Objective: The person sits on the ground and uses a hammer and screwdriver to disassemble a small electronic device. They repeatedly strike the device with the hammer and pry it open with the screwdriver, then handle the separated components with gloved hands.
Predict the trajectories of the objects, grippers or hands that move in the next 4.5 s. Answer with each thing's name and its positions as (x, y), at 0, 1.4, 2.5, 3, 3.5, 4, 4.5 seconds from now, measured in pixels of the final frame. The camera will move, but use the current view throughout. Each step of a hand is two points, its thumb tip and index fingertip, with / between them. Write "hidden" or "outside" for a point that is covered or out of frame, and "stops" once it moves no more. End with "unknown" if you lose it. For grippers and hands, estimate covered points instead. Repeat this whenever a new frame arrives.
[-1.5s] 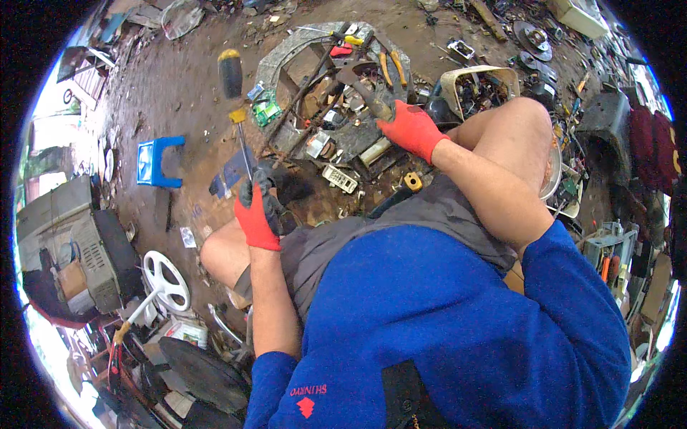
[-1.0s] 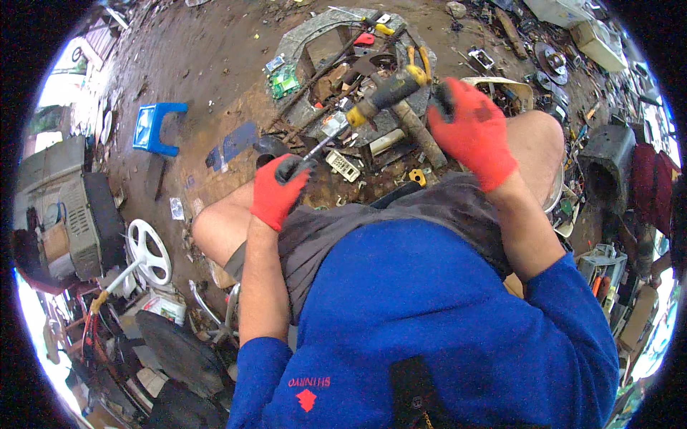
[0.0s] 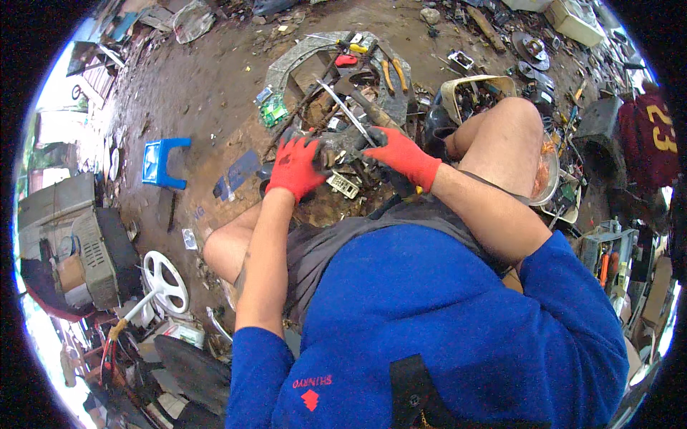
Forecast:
screwdriver with black and yellow handle: (376, 148) (351, 155) (341, 165) (335, 176) (346, 152) (375, 143) (400, 99)
small transformer with yellow tape: hidden (321, 184) (319, 192) (332, 199) (333, 169) (325, 149) (323, 149)
left hand: (322, 172)/(319, 141) (303, 179)/(316, 168) (295, 178)/(315, 168) (311, 184)/(332, 182) (348, 189)/(320, 152) (323, 164)/(317, 131) (305, 163)/(295, 133)
right hand: (365, 155)/(361, 139) (350, 167)/(340, 151) (345, 186)/(333, 162) (349, 192)/(336, 166) (347, 162)/(347, 145) (372, 129)/(357, 124) (395, 116)/(390, 97)

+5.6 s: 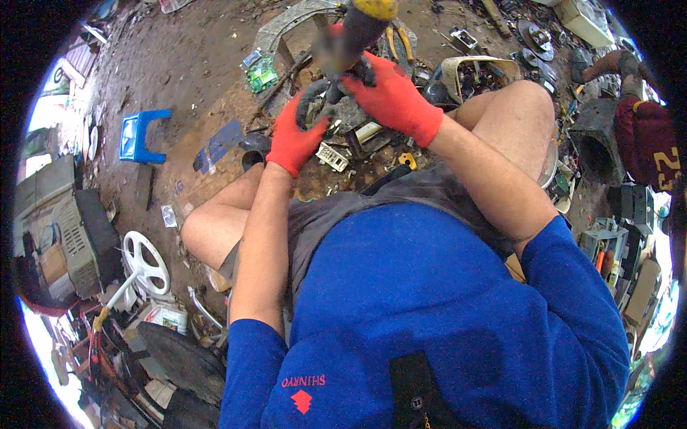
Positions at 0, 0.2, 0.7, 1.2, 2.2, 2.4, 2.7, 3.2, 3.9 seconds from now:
screwdriver with black and yellow handle: (338, 62) (337, 59) (323, 64) (339, 67) (247, 80) (233, 87) (277, 73) (296, 63) (402, 60)
claw hammer: hidden hidden (373, 78) outside (376, 44) (381, 82) (386, 82) (438, 116) (438, 116)
left hand: (319, 116)/(314, 90) (327, 108)/(323, 92) (328, 109)/(316, 93) (332, 108)/(324, 94) (299, 104)/(300, 97) (294, 105)/(296, 101) (312, 103)/(311, 95) (337, 123)/(311, 95) (338, 113)/(317, 90)
right hand: (343, 80)/(340, 60) (334, 89)/(327, 65) (389, 110)/(398, 81) (485, 36)/outside (387, 70)/(401, 43) (390, 105)/(400, 83) (395, 97)/(406, 70) (313, 75)/(285, 8) (472, 52)/(480, 21)

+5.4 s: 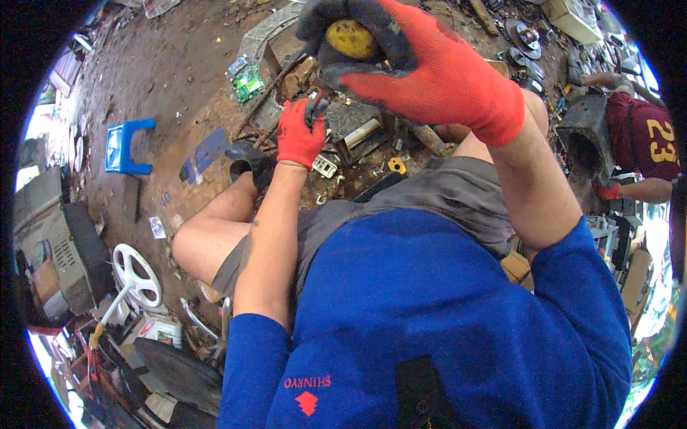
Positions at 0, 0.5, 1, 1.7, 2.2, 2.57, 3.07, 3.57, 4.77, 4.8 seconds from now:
screwdriver with black and yellow handle: (338, 59) (322, 73) (331, 70) (208, 112) (197, 94) (228, 74) (214, 75) (239, 72) (337, 76) (336, 75)
claw hammer: (423, 133) (370, 83) outside (364, 39) (382, 75) (387, 76) (386, 74) (391, 77) (517, 36) (489, 52)
left hand: (321, 115)/(312, 99) (323, 112)/(313, 99) (327, 110)/(316, 98) (290, 108)/(284, 100) (286, 107)/(284, 105) (296, 106)/(295, 107) (292, 107)/(289, 107) (302, 107)/(303, 105) (327, 115)/(322, 93) (327, 114)/(321, 92)
right hand: (358, 88)/outside (382, 107)/(388, 73) (511, 104)/(504, 29) (390, 85)/(383, 27) (391, 103)/(399, 73) (389, 103)/(395, 70) (387, 103)/(393, 71) (388, 102)/(390, 73) (525, 132)/(527, 45) (512, 137)/(511, 54)

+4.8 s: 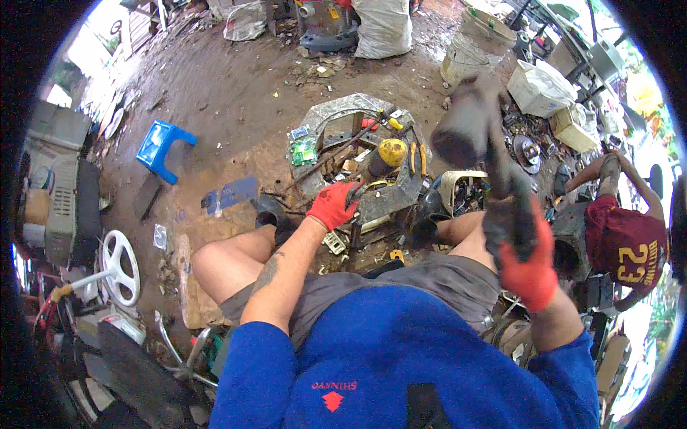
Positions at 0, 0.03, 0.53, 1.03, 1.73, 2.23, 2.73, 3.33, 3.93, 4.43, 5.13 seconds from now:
screwdriver with black and yellow handle: (372, 172) (372, 170) (371, 164) (351, 165) (354, 160) (348, 144) (424, 176) (428, 187) (419, 186) (412, 189) (369, 235)
claw hammer: (500, 172) (482, 181) (478, 148) (432, 153) (392, 193) (407, 197) (434, 206) stops
left hand: (356, 200)/(357, 182) (356, 200)/(357, 181) (353, 201)/(354, 183) (351, 199)/(349, 183) (351, 197)/(348, 178) (349, 198)/(341, 181) (362, 206)/(352, 178) (362, 204)/(352, 178) (360, 206)/(351, 179) (358, 207)/(350, 179) (354, 203)/(352, 185)
right hand: (494, 230)/(505, 177) (487, 233)/(495, 183) (493, 217)/(499, 171) (433, 184)/(444, 154) (400, 216)/(408, 191) (364, 168)/(377, 114) (454, 172)/(464, 158) (464, 177)/(470, 172) (445, 185)/(462, 165) (432, 191)/(452, 163) (372, 245)/(364, 211)

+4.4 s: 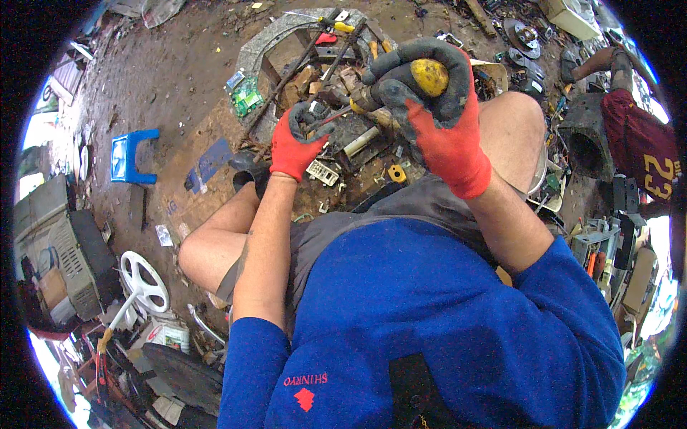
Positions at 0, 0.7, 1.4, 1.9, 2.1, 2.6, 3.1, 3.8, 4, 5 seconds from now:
screwdriver with black and yellow handle: (361, 103) (312, 190) (344, 96) (330, 89) (320, 79) (288, 78) (302, 78) (323, 75) (325, 72) (278, 89)
claw hammer: (384, 120) (384, 120) (384, 120) hidden hidden hidden (356, 107) (426, 11) hidden (405, 57)
left hand: (327, 135)/(306, 106) (317, 133)/(311, 112) (328, 132)/(310, 106) (326, 134)/(308, 109) (327, 134)/(311, 107) (314, 124)/(303, 109) (316, 118)/(307, 103) (319, 115)/(308, 97) (325, 117)/(315, 101) (307, 113)/(306, 100)
right hand: (394, 97)/(413, 50) (327, 197)/(288, 162) (355, 93)/(363, 30) (335, 83)/(332, 29) (323, 89)/(308, 26) (282, 104)/(278, 28) (379, 130)/(376, 98) (489, 75)/(466, 39) (573, 29)/outside (408, 64)/(424, 35)

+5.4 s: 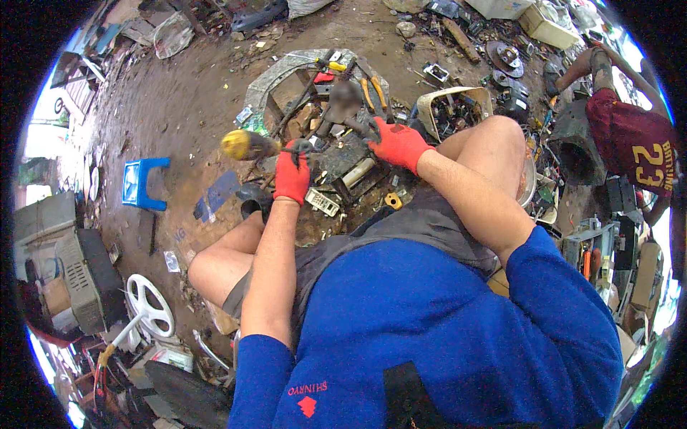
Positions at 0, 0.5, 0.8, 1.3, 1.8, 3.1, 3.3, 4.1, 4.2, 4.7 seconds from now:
screwdriver with black and yellow handle: (270, 147) (308, 140) (361, 115) (364, 118) (367, 125) (313, 144) (306, 142) (242, 179) (245, 180) (267, 169)
claw hammer: (365, 131) (371, 137) (376, 142) hidden hidden hidden hidden (364, 131) (365, 130) (369, 122)
left hand: (304, 151)/(302, 142) (319, 151)/(314, 141) (321, 170)/(302, 139) (304, 181)/(286, 151) (307, 183)/(286, 155) (313, 180)/(293, 153) (320, 174)/(309, 158) (295, 168)/(296, 158) (300, 166)/(301, 158) (311, 167)/(306, 153)
right hand: (373, 143)/(379, 122) (328, 172)/(313, 109) (377, 109)/(382, 91) (375, 111)/(380, 85) (383, 126)/(390, 81) (318, 165)/(291, 115) (314, 170)/(282, 120) (374, 132)/(372, 115) (375, 133)/(372, 117) (379, 136)/(378, 124)

